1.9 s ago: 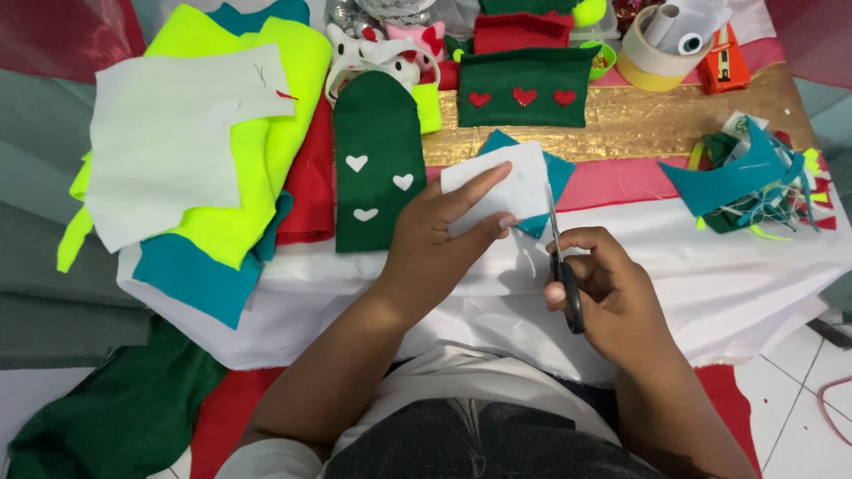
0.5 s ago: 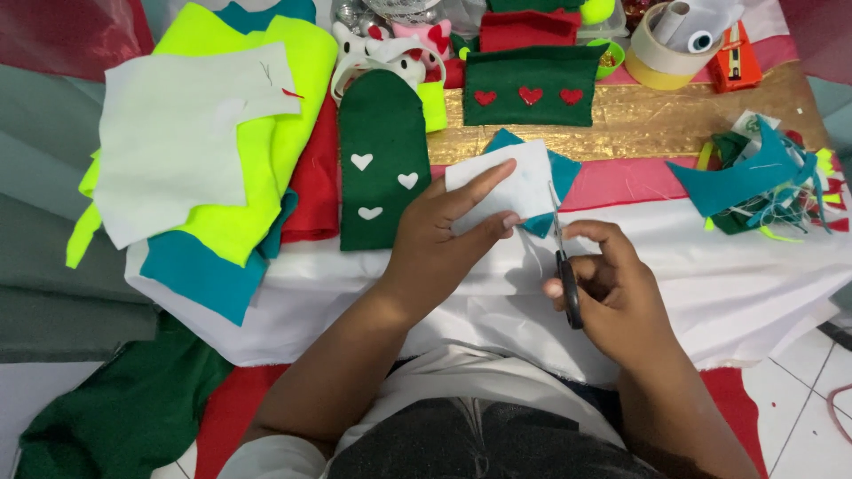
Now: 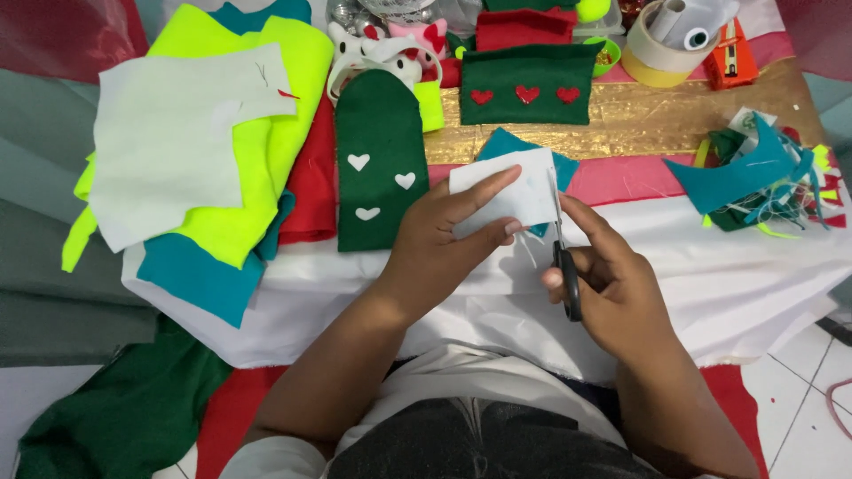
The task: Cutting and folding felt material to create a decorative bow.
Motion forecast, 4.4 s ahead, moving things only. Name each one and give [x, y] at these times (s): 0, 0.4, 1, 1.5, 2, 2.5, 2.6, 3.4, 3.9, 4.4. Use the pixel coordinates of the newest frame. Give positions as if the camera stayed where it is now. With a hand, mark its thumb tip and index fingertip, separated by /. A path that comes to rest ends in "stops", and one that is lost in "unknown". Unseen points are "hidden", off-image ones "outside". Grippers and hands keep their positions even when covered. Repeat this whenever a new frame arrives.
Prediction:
small white felt rectangle: [510, 194] [512, 196] [514, 201] [514, 198] [520, 203] [505, 216] [505, 214] [495, 188] stops
black-handled scissors: [562, 249] [561, 247] [562, 237] [562, 232] [782, 233] [794, 226] [804, 218] [536, 278] [534, 273] [532, 268]
left hand: [516, 223]/[514, 166] [517, 224]/[514, 167] [518, 228]/[518, 172] [519, 226]/[519, 170] [508, 216]/[517, 193] [487, 220]/[501, 225] [491, 218]/[505, 215] [516, 224]/[512, 160] [517, 225]/[510, 156] [517, 223]/[506, 153]
right hand: [544, 274]/[557, 199] [544, 270]/[563, 192] [543, 258]/[563, 180] [548, 257]/[569, 188] [761, 220]/[808, 180] [768, 211]/[776, 244] [767, 209]/[786, 226] [514, 305]/[532, 275] [513, 298]/[529, 269] [512, 296]/[526, 267]

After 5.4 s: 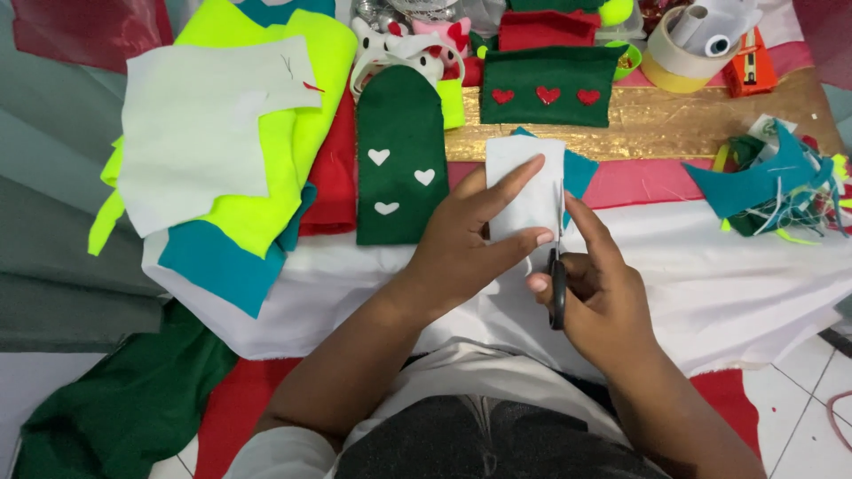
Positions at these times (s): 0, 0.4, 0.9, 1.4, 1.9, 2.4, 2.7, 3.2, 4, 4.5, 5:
small white felt rectangle: [526, 194] [525, 191] [524, 194] [541, 201] [532, 201] [533, 210] [540, 216] stops
black-handled scissors: [556, 257] [557, 251] [571, 258] [588, 279] [601, 279] [584, 282] [578, 268] [580, 260] [576, 252] [580, 250] [705, 230]
left hand: [544, 236]/[541, 162] [543, 231]/[538, 157] [531, 215]/[535, 160] [546, 229]/[544, 173] [538, 224]/[548, 176] [539, 231]/[547, 182] [547, 240]/[547, 179] [549, 246]/[549, 182] [548, 244]/[546, 179] [549, 250]/[552, 187] [542, 238]/[555, 186]
right hand: [534, 276]/[568, 197] [538, 276]/[567, 201] [553, 276]/[580, 206] [566, 304]/[570, 241] [583, 301]/[602, 223] [571, 302]/[569, 278] [563, 291]/[572, 262] [557, 278]/[590, 195] [552, 272]/[577, 202] [559, 269]/[586, 195] [680, 238]/[729, 182]

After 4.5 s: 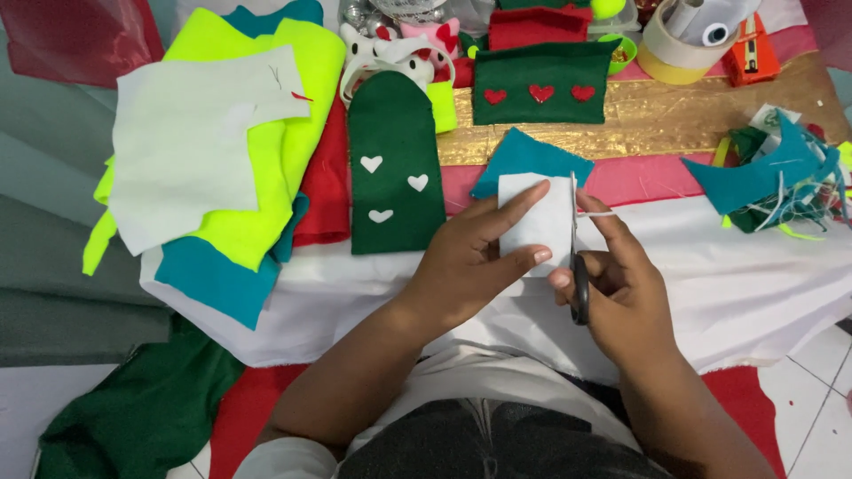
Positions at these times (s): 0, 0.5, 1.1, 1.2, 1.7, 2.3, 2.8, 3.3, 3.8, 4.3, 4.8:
black-handled scissors: [575, 251] [705, 225] [834, 238] [815, 241] [835, 238] [589, 292] [590, 281] stops
left hand: [542, 253]/[543, 188] [535, 241]/[546, 187] [528, 238]/[531, 164] [531, 237]/[536, 171] [526, 228]/[545, 223] [528, 233]/[538, 190] [529, 233]/[539, 188] [528, 233]/[536, 187] [529, 234]/[535, 185] [531, 235]/[535, 186] [541, 239]/[536, 177]
right hand: [554, 271]/[580, 195] [680, 234]/[729, 175] [822, 229]/[821, 218] [784, 227]/[809, 215] [806, 204]/[816, 167] [564, 324]/[567, 286] [565, 310]/[568, 280] [569, 308]/[567, 280] [569, 309]/[573, 247] [572, 298]/[588, 203] [569, 305]/[582, 213]

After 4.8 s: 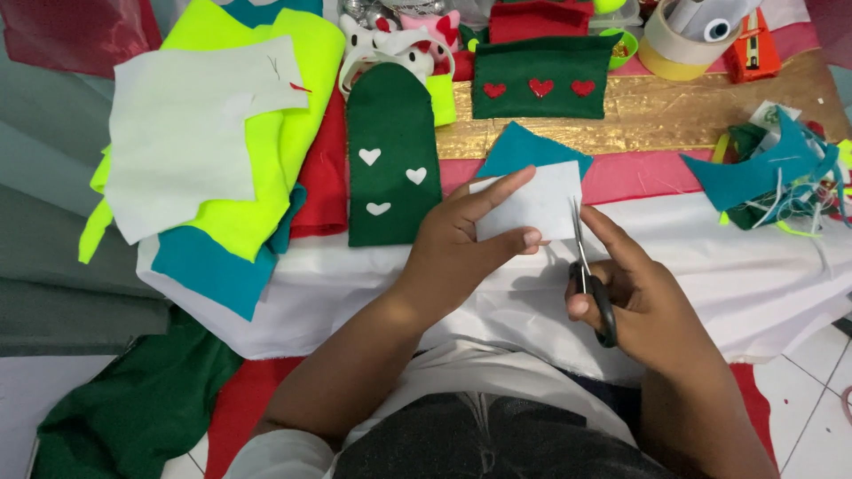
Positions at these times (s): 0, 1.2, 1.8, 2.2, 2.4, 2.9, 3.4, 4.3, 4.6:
small white felt rectangle: [531, 206] [532, 209] [536, 214] [533, 215] [535, 221] [548, 227] [546, 210] [539, 211] [538, 212]
black-handled scissors: [586, 271] [581, 258] [585, 247] [590, 242] [762, 214] [822, 234] [585, 265] [581, 256] [581, 255]
left hand: [539, 235]/[534, 173] [539, 240]/[533, 176] [540, 246]/[537, 181] [535, 242]/[539, 184] [526, 234]/[549, 189] [524, 229]/[539, 225] [530, 231]/[533, 186] stops
right hand: [566, 302]/[580, 209] [557, 286]/[588, 201] [557, 273]/[590, 182] [573, 264]/[611, 184] [717, 222]/[756, 191] [782, 215]/[792, 213] [559, 290]/[562, 268] [552, 270]/[558, 248] [553, 270]/[560, 246]

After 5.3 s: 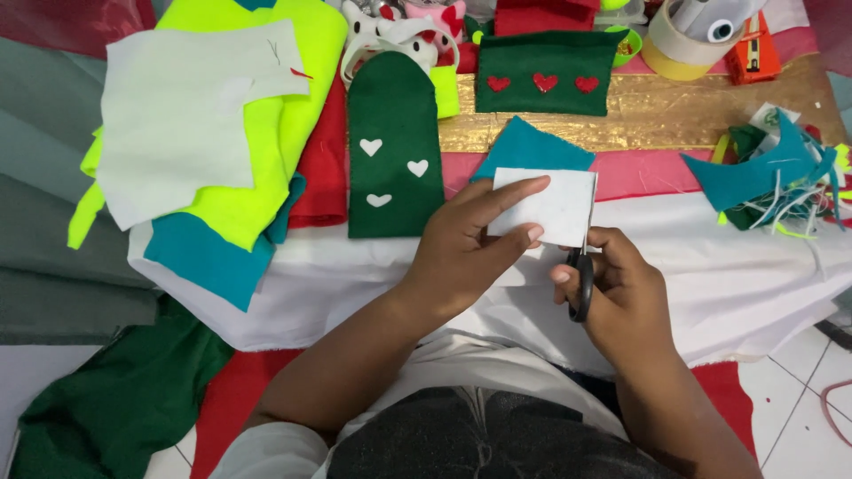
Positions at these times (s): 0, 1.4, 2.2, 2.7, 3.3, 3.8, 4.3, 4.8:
small white felt rectangle: [543, 208] [539, 225] [519, 206] [518, 204] [523, 212] [519, 207] [523, 212] [535, 223]
black-handled scissors: [583, 251] [637, 235] [562, 288] [561, 280] [563, 276] [561, 269] [567, 276] [572, 268]
left hand: [532, 227]/[537, 179] [545, 247]/[565, 198] [540, 234]/[534, 161] [539, 232]/[529, 159] [544, 243]/[538, 168] [537, 231]/[534, 166] [534, 228]/[533, 165] [542, 242]/[547, 182]
right hand: [553, 266]/[564, 245] [576, 246]/[614, 227] [529, 319]/[550, 292] [526, 313]/[550, 290] [527, 305]/[560, 215] [526, 297]/[558, 210] [533, 302]/[561, 214] [537, 286]/[569, 201]

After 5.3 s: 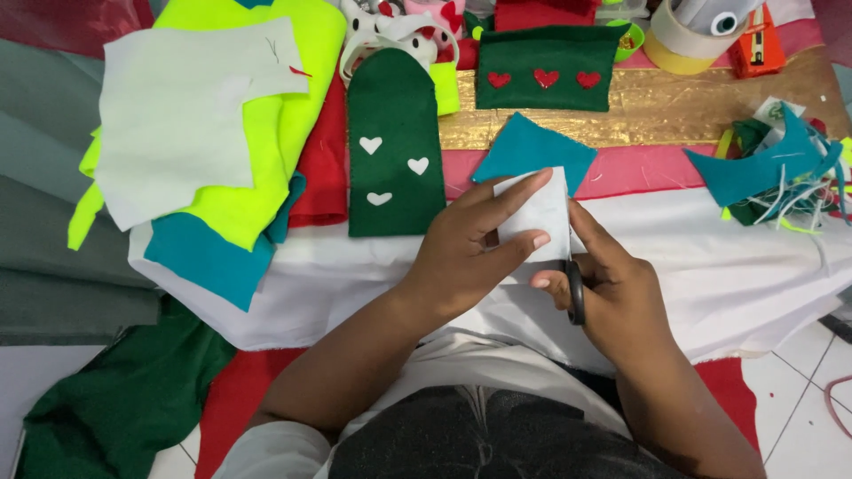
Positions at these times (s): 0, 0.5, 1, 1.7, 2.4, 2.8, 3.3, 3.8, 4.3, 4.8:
small white felt rectangle: [534, 216] [530, 222] [535, 204] [561, 232] [554, 239] [549, 235] [534, 230] [531, 206] [542, 205] [542, 190]
black-handled scissors: [571, 255] [788, 232] [820, 229] [666, 200] [649, 207] [728, 191] [657, 147] [663, 161] stops
curved teal felt scrap: [760, 165] [760, 165] [760, 165] [760, 165] [760, 165] [760, 165] [781, 145] [776, 146] [759, 168] [759, 168]
left hand: [541, 237]/[545, 176] [510, 212]/[530, 152] [511, 201]/[535, 167] [523, 218]/[542, 170] [522, 224]/[545, 170] [528, 223]/[544, 167] [514, 221]/[532, 164] [525, 195]/[525, 120] [546, 198]/[537, 133] [518, 180]/[531, 160]
right hand: [534, 280]/[565, 193] [741, 205]/[795, 154] [777, 188]/[792, 190] [586, 220]/[613, 198] [581, 224]/[605, 203] [631, 205]/[667, 176] [656, 180]/[697, 125] [686, 163]/[663, 151] [565, 215]/[574, 181] [558, 179]/[565, 155]

